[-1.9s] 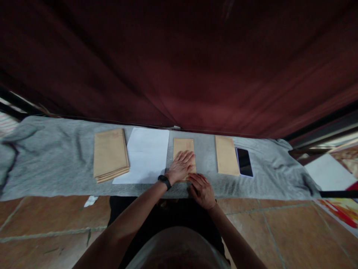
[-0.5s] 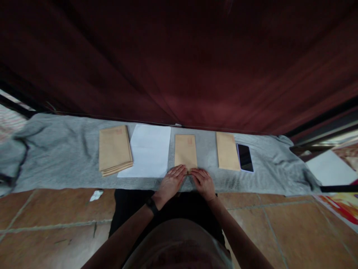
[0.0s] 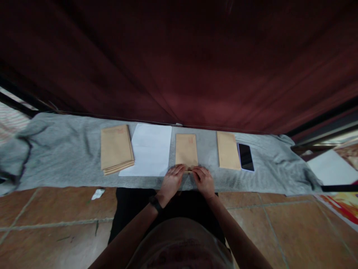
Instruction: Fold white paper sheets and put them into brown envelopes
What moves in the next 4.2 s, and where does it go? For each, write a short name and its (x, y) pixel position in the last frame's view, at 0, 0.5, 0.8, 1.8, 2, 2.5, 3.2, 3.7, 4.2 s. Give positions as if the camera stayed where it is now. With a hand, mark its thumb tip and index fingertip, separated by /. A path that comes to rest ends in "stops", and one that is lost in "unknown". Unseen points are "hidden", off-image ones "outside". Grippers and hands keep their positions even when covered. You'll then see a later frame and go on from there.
left hand: (180, 175)/(187, 169) (184, 180)/(187, 172) (179, 182)/(186, 172) (191, 184)/(192, 171) (191, 186)/(191, 172) (185, 186)/(187, 171) (188, 191)/(187, 172) (187, 187)/(188, 172) (187, 187)/(187, 172)
right hand: (194, 173)/(191, 171) (194, 174)/(190, 169) (182, 185)/(181, 172) (195, 182)/(193, 170) (196, 182)/(194, 170) (187, 183)/(186, 172) (196, 182)/(195, 172) (189, 183)/(188, 172) (191, 182)/(190, 171)

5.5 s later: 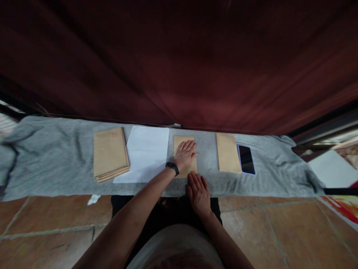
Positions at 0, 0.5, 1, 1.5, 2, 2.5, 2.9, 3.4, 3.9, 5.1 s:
left hand: (197, 154)/(197, 145) (196, 152)/(195, 143) (193, 162)/(196, 154) (190, 171)/(194, 162) (186, 180)/(191, 172) (184, 188)/(188, 178) (184, 189)/(187, 177) (183, 190)/(186, 177) (182, 190)/(183, 176) (189, 176)/(186, 176)
right hand: (190, 187)/(189, 175) (190, 187)/(189, 175) (190, 187)/(189, 175) (190, 187)/(190, 175) (190, 188)/(190, 175) (190, 187)/(189, 176) (189, 188)/(188, 176) (199, 186)/(199, 174) (193, 188)/(191, 176) (194, 179)/(191, 169)

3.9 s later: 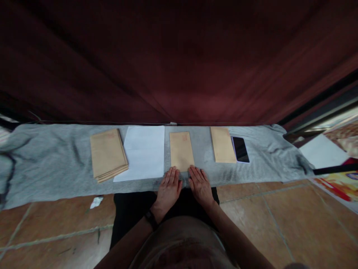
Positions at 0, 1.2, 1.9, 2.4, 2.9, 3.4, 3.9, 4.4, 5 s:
left hand: (181, 183)/(181, 170) (186, 169)/(183, 169) (189, 172)/(188, 173) (183, 168)/(179, 171) (181, 169)/(176, 168) (180, 171)/(176, 167) (179, 163)/(180, 164) (191, 144)/(192, 136) (192, 150)/(194, 141)
right hand: (190, 180)/(188, 169) (191, 171)/(188, 162) (192, 167)/(191, 167) (196, 168)/(198, 171) unknown

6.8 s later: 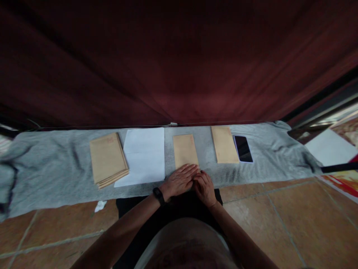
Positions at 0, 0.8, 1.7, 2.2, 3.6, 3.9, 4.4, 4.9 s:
left hand: (194, 182)/(200, 172) (193, 190)/(195, 176) (193, 189)/(194, 176) (190, 188)/(191, 176) stops
right hand: (196, 183)/(192, 181) (197, 180)/(192, 171) (195, 182)/(191, 171) (195, 183)/(192, 172) (194, 177)/(189, 166) (191, 164)/(187, 153) (189, 148)/(187, 139) (191, 157)/(188, 146)

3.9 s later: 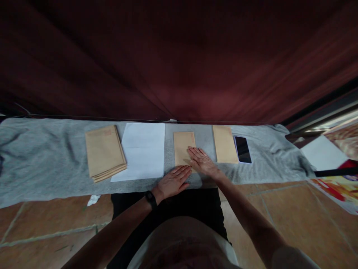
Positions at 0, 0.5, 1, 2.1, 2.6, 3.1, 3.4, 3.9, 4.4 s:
left hand: (189, 185)/(192, 172) (188, 185)/(192, 173) (188, 185)/(192, 173) (186, 183)/(190, 174) (186, 183)/(190, 175) (186, 183)/(190, 175) (186, 183)/(190, 176) (184, 184)/(186, 181) (183, 182)/(187, 173)
right hand: (191, 162)/(188, 151) (190, 145)/(188, 136) (191, 155)/(188, 144) (196, 181)/(190, 168) (187, 154)/(184, 144) (179, 152)/(175, 142) (179, 163)/(173, 154) (185, 177)/(179, 167) (195, 184)/(195, 169)

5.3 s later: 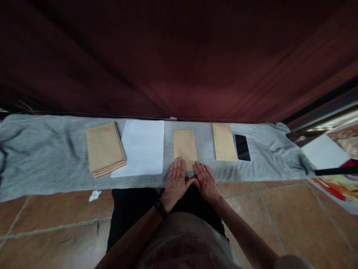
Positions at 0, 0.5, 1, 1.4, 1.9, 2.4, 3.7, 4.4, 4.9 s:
left hand: (194, 178)/(185, 161) (188, 178)/(186, 163) (189, 179)/(185, 163) (190, 179)/(184, 162) (192, 181)/(185, 163) (190, 170)/(188, 158) (194, 158)/(197, 149) (191, 182)/(193, 168) (188, 185)/(189, 169)
right hand: (194, 180)/(194, 166) (187, 180)/(186, 166) (189, 168)/(190, 157) (184, 161)/(188, 150) (191, 169)/(193, 156) (196, 179)/(192, 167) (197, 177)/(192, 168) (198, 177)/(193, 168) (195, 181)/(192, 170)

